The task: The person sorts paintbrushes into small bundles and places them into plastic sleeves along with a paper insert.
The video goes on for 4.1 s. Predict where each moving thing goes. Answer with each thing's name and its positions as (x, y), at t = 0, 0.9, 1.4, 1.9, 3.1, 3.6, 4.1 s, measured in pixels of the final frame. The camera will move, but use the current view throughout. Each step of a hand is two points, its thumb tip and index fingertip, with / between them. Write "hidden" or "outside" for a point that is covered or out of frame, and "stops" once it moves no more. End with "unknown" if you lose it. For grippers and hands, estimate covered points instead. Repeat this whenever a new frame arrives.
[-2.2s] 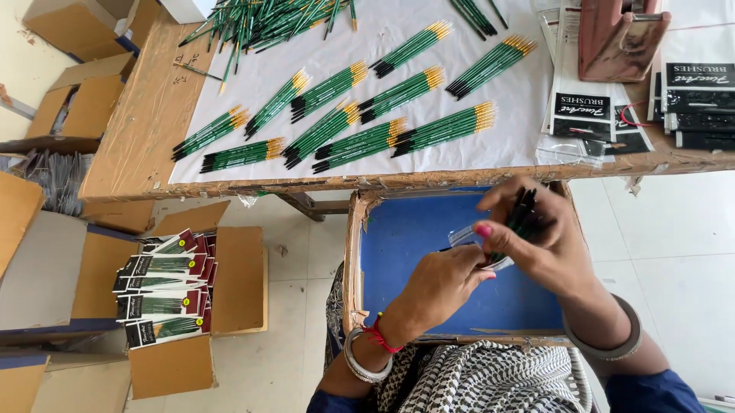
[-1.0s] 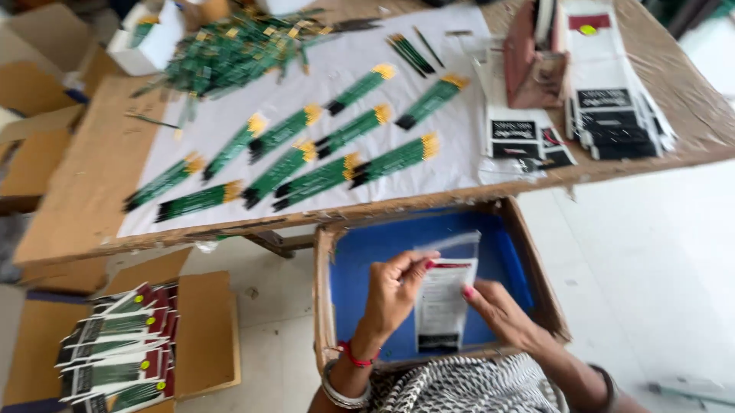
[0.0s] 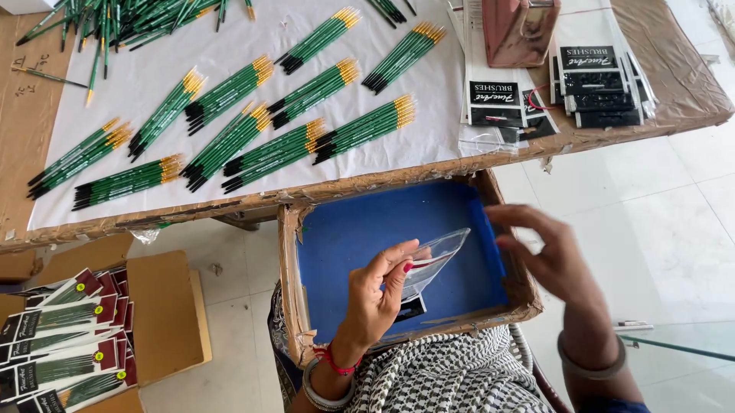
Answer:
plastic sleeve with paper insert: (419, 273) (410, 283) (437, 263) (450, 247) stops
stack of plastic sleeves with inserts: (586, 34) (586, 34) (586, 34) (586, 34) (616, 20) outside outside
left hand: (408, 261)/(414, 242) (395, 267)/(389, 258) (344, 265)/(347, 270) (528, 181)/(546, 165) (567, 115)/(554, 98) (620, 13)/outside outside
right hand: (496, 243)/(487, 214) (429, 271)/(432, 254) (445, 281)/(436, 243) (582, 203)/(589, 182) (650, 95)/(648, 75) (574, 79)/(571, 68) (555, 106)/(561, 73)

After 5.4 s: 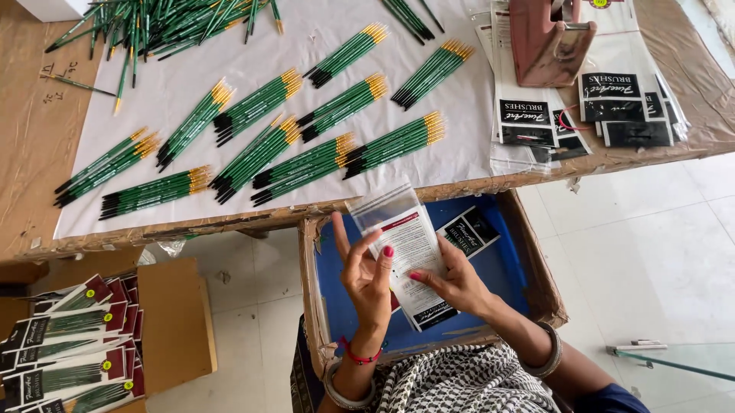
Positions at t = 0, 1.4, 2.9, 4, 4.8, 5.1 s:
stack of plastic sleeves with inserts: (408, 255) (414, 284) (407, 212) (386, 207) (374, 217) (387, 217)
bundle of green paintbrushes: (394, 145) (390, 164) hidden hidden hidden hidden
plastic sleeve with paper insert: (411, 262) (422, 288) (420, 225) (415, 244) (426, 243) (436, 258)
left hand: (390, 250)/(379, 232) (407, 287)/(410, 264) (408, 230)/(399, 222) (406, 228)/(406, 201) (392, 232)/(392, 217) (388, 251)/(397, 244)
right hand: (413, 275)/(410, 244) (398, 167)/(393, 153) (423, 256)/(421, 236) (412, 223)/(402, 199) (447, 213)/(453, 218) (459, 220)/(459, 224)

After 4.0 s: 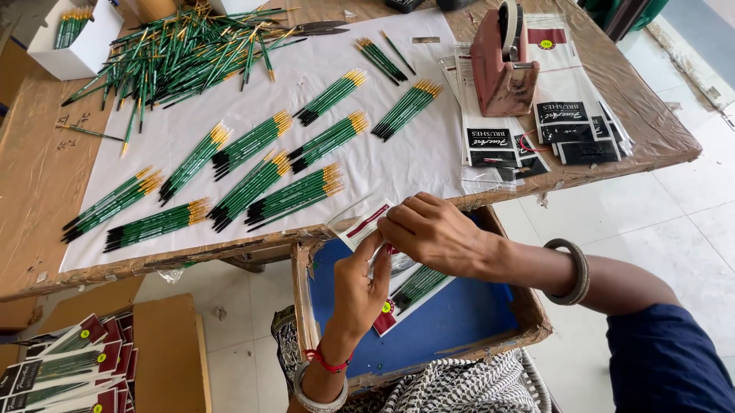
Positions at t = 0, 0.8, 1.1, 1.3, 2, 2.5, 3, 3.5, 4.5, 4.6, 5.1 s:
stack of plastic sleeves with inserts: (367, 229) (356, 239) (366, 237) (359, 233) (375, 241) (388, 275) (386, 277) (391, 237) (387, 232) (365, 226) (351, 221)
plastic sleeve with paper insert: (396, 262) (407, 260) (417, 272) (413, 276) (449, 306) stops
bundle of green paintbrushes: (294, 196) (294, 196) (294, 196) (294, 196) (294, 196) (294, 196) (300, 212) (490, 141) hidden hidden hidden
plastic sleeve with paper insert: hidden hidden hidden hidden hidden (393, 279) (390, 281) (399, 245) (400, 243) (400, 252) (383, 255)
left hand: (390, 250)/(388, 224) (376, 254)/(375, 240) (374, 271)/(382, 263) (378, 266)/(378, 259) (376, 255)/(369, 226) (399, 306)/(394, 300) (396, 304)/(391, 297) (400, 251)/(390, 224) (366, 242)/(344, 208) (345, 242)/(298, 198) (366, 234)/(375, 220)
right hand: (395, 244)/(383, 222) (426, 233)/(432, 237) (437, 238)/(437, 242) (428, 247)/(423, 246) (407, 223)/(396, 222) (333, 216)/(326, 208) (304, 216)/(301, 206) (465, 147)/(461, 177) (404, 271)/(398, 255) (405, 272)/(398, 262) (425, 221)/(427, 214)

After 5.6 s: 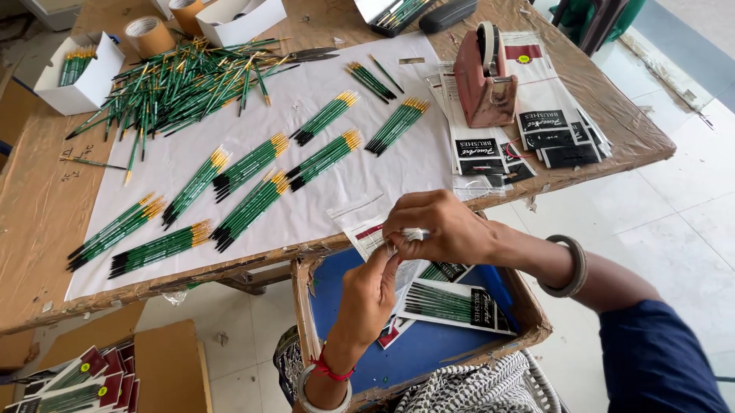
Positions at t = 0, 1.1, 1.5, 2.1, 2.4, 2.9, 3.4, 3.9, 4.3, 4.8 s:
stack of plastic sleeves with inserts: (370, 235) (376, 250) (353, 230) (379, 251) (355, 265) (360, 268) (354, 261) (389, 227) (403, 238) (384, 254)
plastic sleeve with paper insert: (404, 270) (438, 294) (402, 251) (438, 275) stops
bundle of green paintbrushes: (396, 126) (396, 126) (396, 126) (396, 126) (396, 126) (408, 126) (435, 122) (453, 181) hidden hidden
plastic sleeve with paper insert: hidden hidden hidden hidden hidden (368, 271) (363, 263) (396, 233) (415, 245) (409, 261)
left hand: (399, 259)/(397, 244) (386, 292)/(396, 285) (375, 265)/(367, 262) (380, 263)/(378, 242) (384, 287)/(375, 272) (373, 286)/(370, 277) (369, 281)/(366, 269) (401, 245)/(402, 225) (401, 238)/(392, 229) (370, 242)/(348, 203)
right hand: (395, 249)/(388, 238) (448, 254)/(449, 259) (431, 247)/(433, 232) (389, 222)/(379, 223) (368, 245)/(369, 247) (415, 127)/(403, 122) (416, 145)/(431, 131) (446, 178)/(426, 199) (399, 191)/(382, 191) (412, 288)/(403, 273)

